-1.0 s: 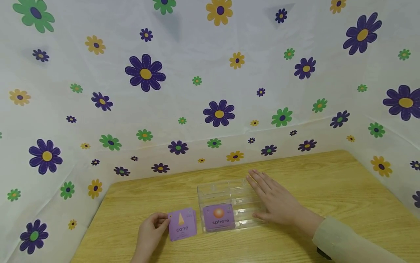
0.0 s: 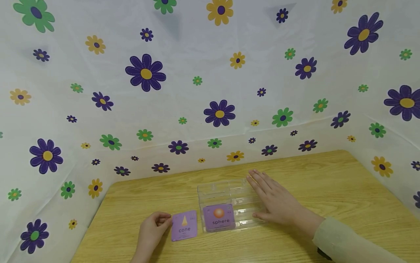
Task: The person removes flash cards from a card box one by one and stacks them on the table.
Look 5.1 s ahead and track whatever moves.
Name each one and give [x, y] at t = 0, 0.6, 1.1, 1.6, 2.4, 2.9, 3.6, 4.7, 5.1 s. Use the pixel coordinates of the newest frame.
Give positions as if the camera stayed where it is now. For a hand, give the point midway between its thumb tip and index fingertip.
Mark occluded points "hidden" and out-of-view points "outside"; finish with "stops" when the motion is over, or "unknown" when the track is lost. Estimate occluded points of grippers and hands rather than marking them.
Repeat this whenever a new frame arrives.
left hand: [167, 213] [166, 213] [166, 211] [167, 210] [171, 209] [175, 209] [182, 209] [191, 209] [193, 209]

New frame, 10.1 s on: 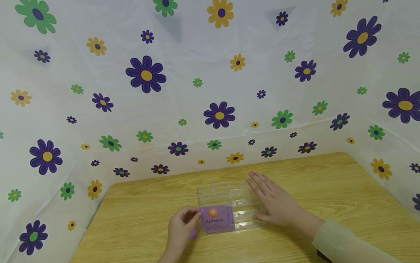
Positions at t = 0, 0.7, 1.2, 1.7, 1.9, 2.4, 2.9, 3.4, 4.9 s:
purple sphere flash card: [214, 218] [213, 216] [213, 216] [212, 214] [211, 213] [210, 212] [208, 213] [206, 214] [198, 217]
left hand: [196, 208] [195, 206] [195, 206] [194, 205] [193, 203] [191, 203] [190, 203] [188, 204] [180, 206]

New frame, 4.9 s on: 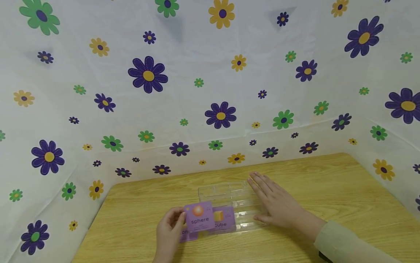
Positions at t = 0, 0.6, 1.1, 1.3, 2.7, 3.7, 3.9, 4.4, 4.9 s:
purple sphere flash card: [199, 217] [194, 217] [188, 218] [187, 218] [181, 225] [181, 226] [181, 226] [182, 227] [185, 229]
left hand: [181, 206] [176, 206] [170, 208] [168, 208] [164, 214] stops

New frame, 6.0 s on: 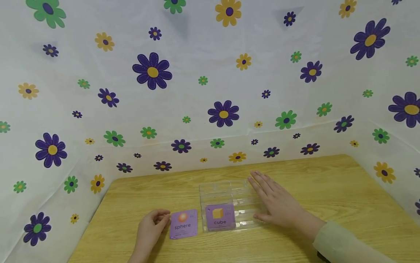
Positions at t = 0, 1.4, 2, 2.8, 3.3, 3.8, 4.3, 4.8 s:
left hand: [165, 209] [176, 206] [183, 206] [192, 207] [196, 208] [198, 208] [199, 207] [200, 205]

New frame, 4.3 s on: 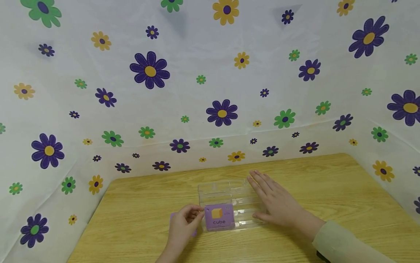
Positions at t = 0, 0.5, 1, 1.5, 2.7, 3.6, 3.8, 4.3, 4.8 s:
left hand: [198, 207] [199, 205] [200, 205] [200, 204] [197, 202] [197, 201] stops

